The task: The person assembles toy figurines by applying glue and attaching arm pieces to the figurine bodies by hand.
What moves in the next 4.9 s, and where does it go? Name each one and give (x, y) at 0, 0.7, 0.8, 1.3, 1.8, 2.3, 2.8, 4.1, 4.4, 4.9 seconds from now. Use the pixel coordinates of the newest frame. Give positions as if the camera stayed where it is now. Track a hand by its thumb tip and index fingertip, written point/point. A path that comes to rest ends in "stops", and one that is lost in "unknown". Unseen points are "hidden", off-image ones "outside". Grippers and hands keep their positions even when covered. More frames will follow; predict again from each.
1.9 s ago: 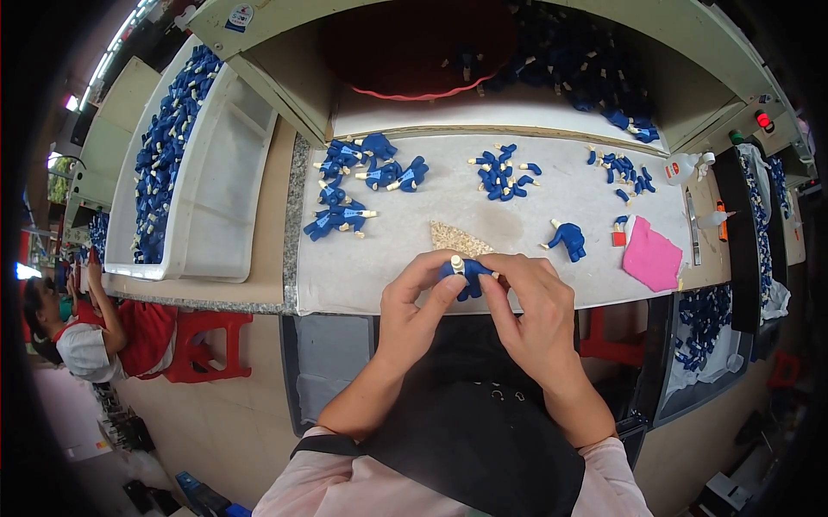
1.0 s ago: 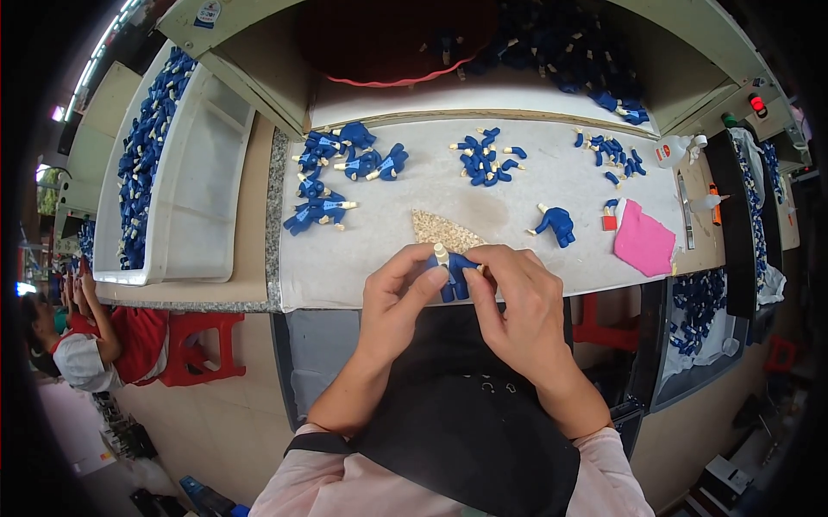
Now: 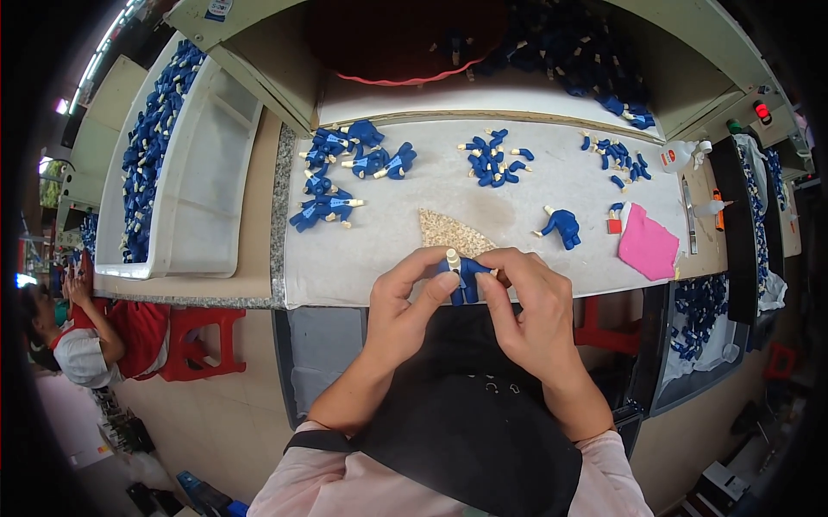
blue-suited toy figurine body: (461, 278) (462, 268) (462, 268) (459, 281) (457, 282) (458, 277) (475, 287) (478, 298) (483, 294) (481, 301)
small blue figurine arm piece: (483, 269) (487, 273) (486, 273) (483, 289) (482, 287) (488, 290) (500, 293) (504, 289) stops
left hand: (452, 277)/(450, 255) (456, 266)/(459, 237) (454, 267)/(460, 237) (482, 293)/(478, 251) (489, 302)/(479, 256) (487, 289)/(477, 250) (485, 295)/(486, 268) (482, 290)/(485, 271) (485, 290)/(492, 269) unknown
right hand: (484, 279)/(486, 266) (486, 287)/(495, 264) (486, 291)/(495, 267) (505, 307)/(516, 285) (533, 298)/(535, 284) (543, 298)/(548, 285) (511, 298)/(518, 278) (514, 298)/(511, 283) stops

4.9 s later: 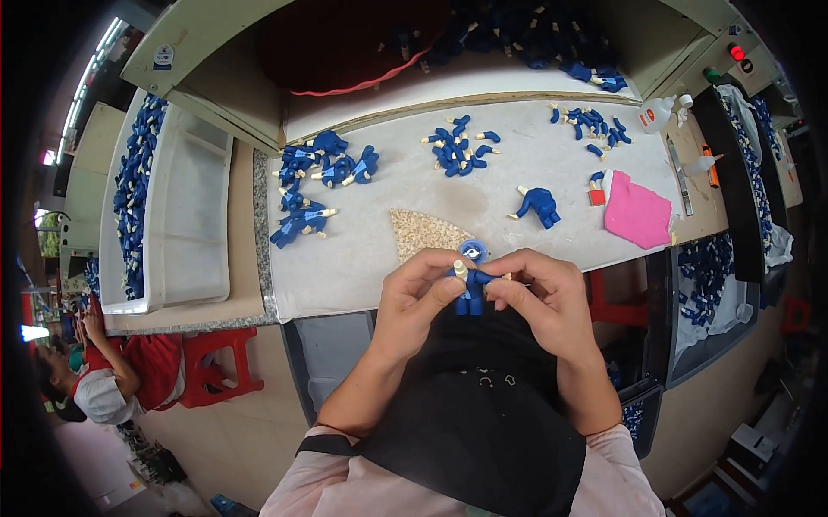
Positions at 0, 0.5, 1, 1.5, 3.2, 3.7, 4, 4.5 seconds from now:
blue-suited toy figurine body: (466, 294) (463, 302) (407, 289) (351, 256) stops
small blue figurine arm piece: (492, 278) (496, 283) (576, 250) (581, 226) (578, 215) stops
blue-suited toy figurine with arms: (540, 206) (540, 206) (540, 206) (540, 206) (540, 206) (540, 206) (540, 204) (522, 267)
right hand: (492, 286)/(486, 273) (505, 282)/(493, 274) (587, 255)/(583, 244) (594, 232)/(594, 223) unknown

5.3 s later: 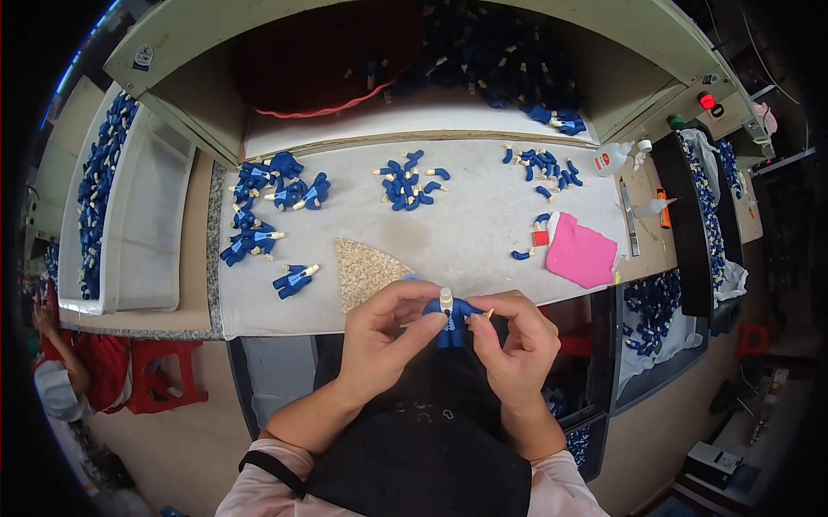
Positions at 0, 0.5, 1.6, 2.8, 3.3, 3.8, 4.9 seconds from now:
blue-suited toy figurine with arms: (450, 319) (449, 321) (505, 272) (494, 221) stops
needle-tip glue bottle: (651, 207) (651, 207) (652, 206) (590, 301) (587, 303) (607, 320) (541, 343)
pink cloth: (580, 252) (580, 252) (580, 252) (624, 262) (630, 284) (643, 256) (626, 221)
slim metal utility knife: (630, 220) (630, 220) (630, 220) (630, 220) (630, 220) (630, 220) (674, 236)
left hand: (438, 321)/(439, 290) (440, 329)/(441, 300) (504, 291)/(520, 261) (596, 263)/(600, 260) (599, 259)/(599, 259) (622, 232)/(621, 230) (557, 307)/(565, 315)
right hand: (472, 319)/(475, 299) (468, 324)/(476, 311) (644, 210)/(655, 198) (595, 280)/(588, 272) (592, 278)/(581, 276) (610, 291)/(598, 293) (665, 253)/(674, 226)

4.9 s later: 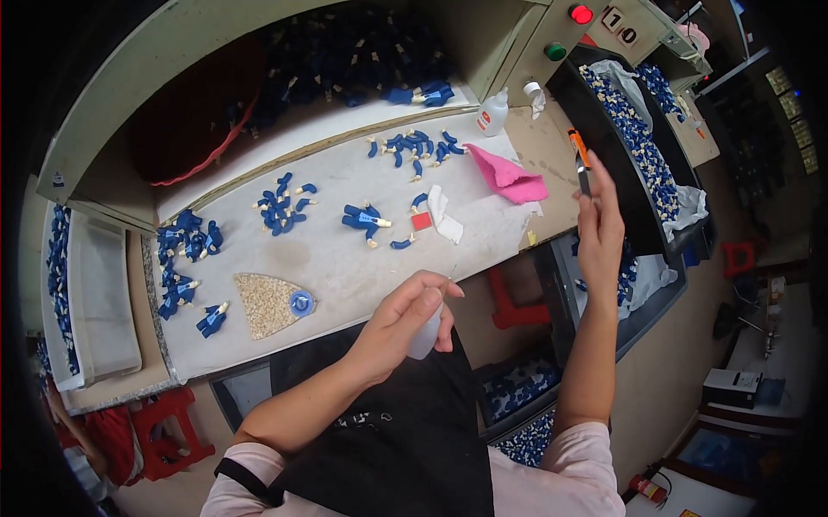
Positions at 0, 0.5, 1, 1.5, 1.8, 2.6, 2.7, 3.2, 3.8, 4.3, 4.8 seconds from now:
needle-tip glue bottle: (424, 333) (429, 389) (428, 386) (424, 394) (429, 393) (425, 388) (426, 388) (430, 385) (428, 385) (428, 379) (417, 372)
slim metal utility knife: (582, 176) (517, 317) (499, 346) (493, 353) (495, 345) (490, 353) (505, 321) (492, 345) (499, 322) (494, 334) (549, 221)
left hand: (440, 291)/(460, 296) (459, 346)/(465, 352) (459, 346)/(464, 364) (460, 352)/(461, 360) (460, 350)/(463, 362) (459, 351)/(461, 357) (459, 352)/(462, 360) (459, 346)/(465, 361) (458, 347)/(462, 361) (457, 343)/(464, 364) (443, 327)/(450, 356)
right hand: (583, 198)/(585, 165) (528, 347)/(504, 315) (507, 367)/(478, 349) (511, 366)/(482, 343) (505, 370)/(475, 351) (510, 361)/(482, 338) (512, 359)/(486, 335) (509, 362)/(481, 340) (511, 355)/(485, 334) (506, 364)/(477, 343) (558, 241)/(550, 210)

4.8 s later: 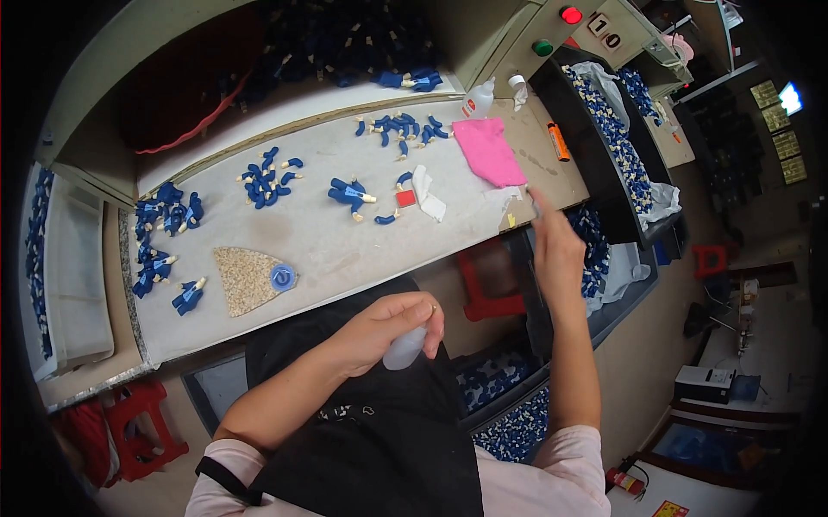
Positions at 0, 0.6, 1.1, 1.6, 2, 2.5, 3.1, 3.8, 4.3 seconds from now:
blue-suited toy figurine with arms: (349, 194) (349, 194) (352, 224) (358, 266) (336, 300) (333, 308) (327, 300) (335, 301) (337, 302)
needle-tip glue bottle: (405, 348) (404, 304) (459, 277) (435, 263) (418, 289) (417, 298) (462, 313) (468, 298) (466, 299)
slim metal utility knife: (534, 204) (535, 163) stops
left hand: (431, 302)/(438, 332) (415, 274)/(432, 298) (383, 190)/(392, 162) (369, 269)/(379, 246) (367, 329)/(361, 277) (372, 353)/(362, 290) (370, 335)/(353, 288) (377, 339)/(359, 289) (376, 346)/(357, 291)
right hand: (541, 225)/(535, 195) (505, 205)/(508, 184) (442, 283)/(450, 246) (403, 272)/(419, 236) (374, 297)/(389, 270) (375, 308)/(388, 284) (456, 326)/(469, 284) (467, 314)/(476, 273) (464, 314)/(476, 272)

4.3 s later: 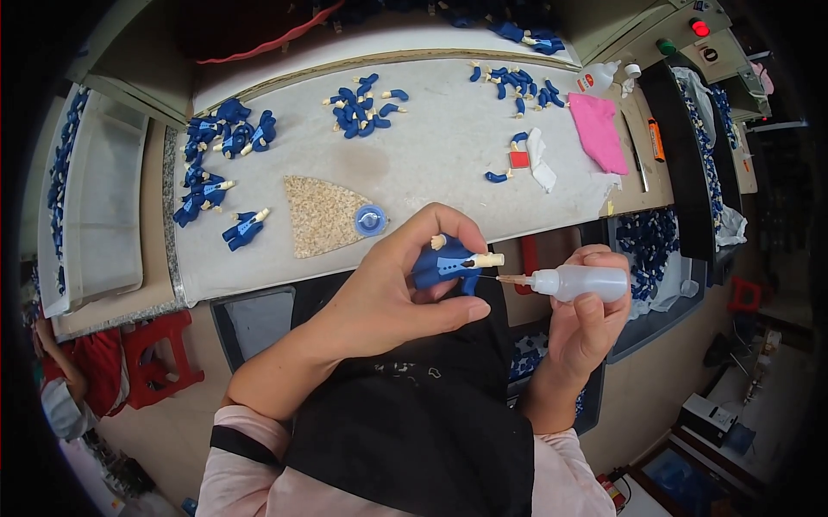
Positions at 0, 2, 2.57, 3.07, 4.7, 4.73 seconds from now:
blue-suited toy figurine with arms: (450, 264) (452, 265) (451, 266) (451, 267) (431, 240) (431, 240)
needle-tip glue bottle: (581, 283) hidden (576, 322) (574, 326) (585, 154) (585, 154)

